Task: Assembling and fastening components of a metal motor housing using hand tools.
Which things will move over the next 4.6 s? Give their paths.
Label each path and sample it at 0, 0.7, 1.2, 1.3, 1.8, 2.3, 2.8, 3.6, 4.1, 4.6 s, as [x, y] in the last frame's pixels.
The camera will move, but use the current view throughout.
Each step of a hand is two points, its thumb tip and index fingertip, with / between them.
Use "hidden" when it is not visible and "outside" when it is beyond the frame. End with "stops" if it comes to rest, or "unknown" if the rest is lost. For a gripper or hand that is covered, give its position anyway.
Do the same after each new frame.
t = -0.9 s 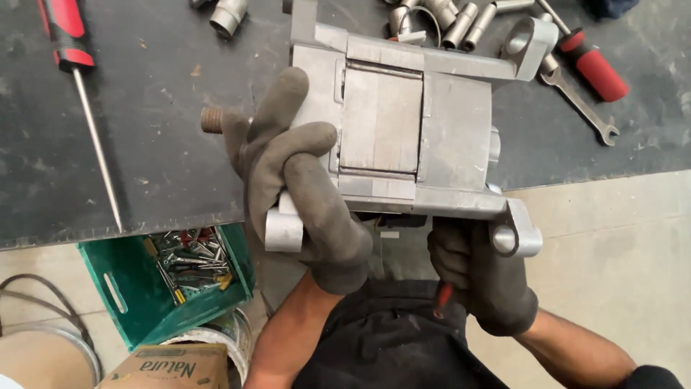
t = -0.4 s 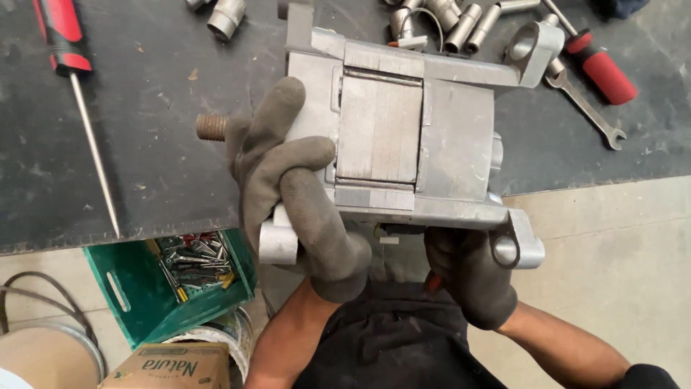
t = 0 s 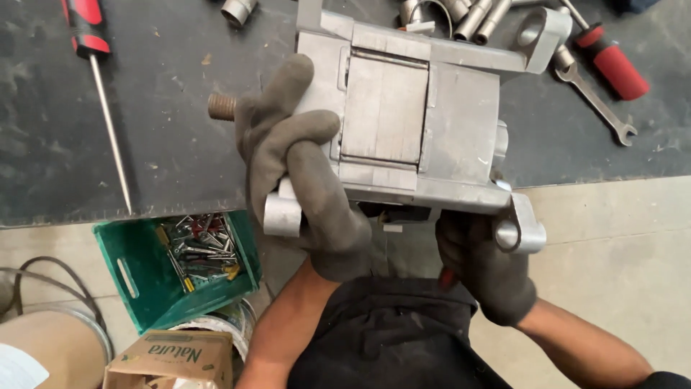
silver metal motor housing: [393, 119] [401, 131] stops
ratchet wrench with red and black handle: [447, 277] [425, 240] [456, 262] [455, 259] [496, 291] [447, 247] [464, 279] [447, 236] [461, 237] [472, 241]
left hand: [298, 139]/[338, 135] [303, 153]/[340, 138] [405, 305]/[383, 272] [441, 298]/[428, 267] [487, 365]/[492, 359] [431, 279]/[445, 286] [445, 305]/[429, 329] [377, 282]/[398, 245] [369, 281]/[395, 251] [383, 283]/[395, 248]
right hand: [453, 235]/[453, 255] [446, 208]/[443, 200] [496, 235]/[433, 220] [491, 232]/[447, 208] [499, 219]/[479, 242] [488, 225]/[462, 205] [494, 221]/[457, 229] [485, 231]/[469, 211] [491, 228]/[472, 168] [503, 226]/[477, 170]

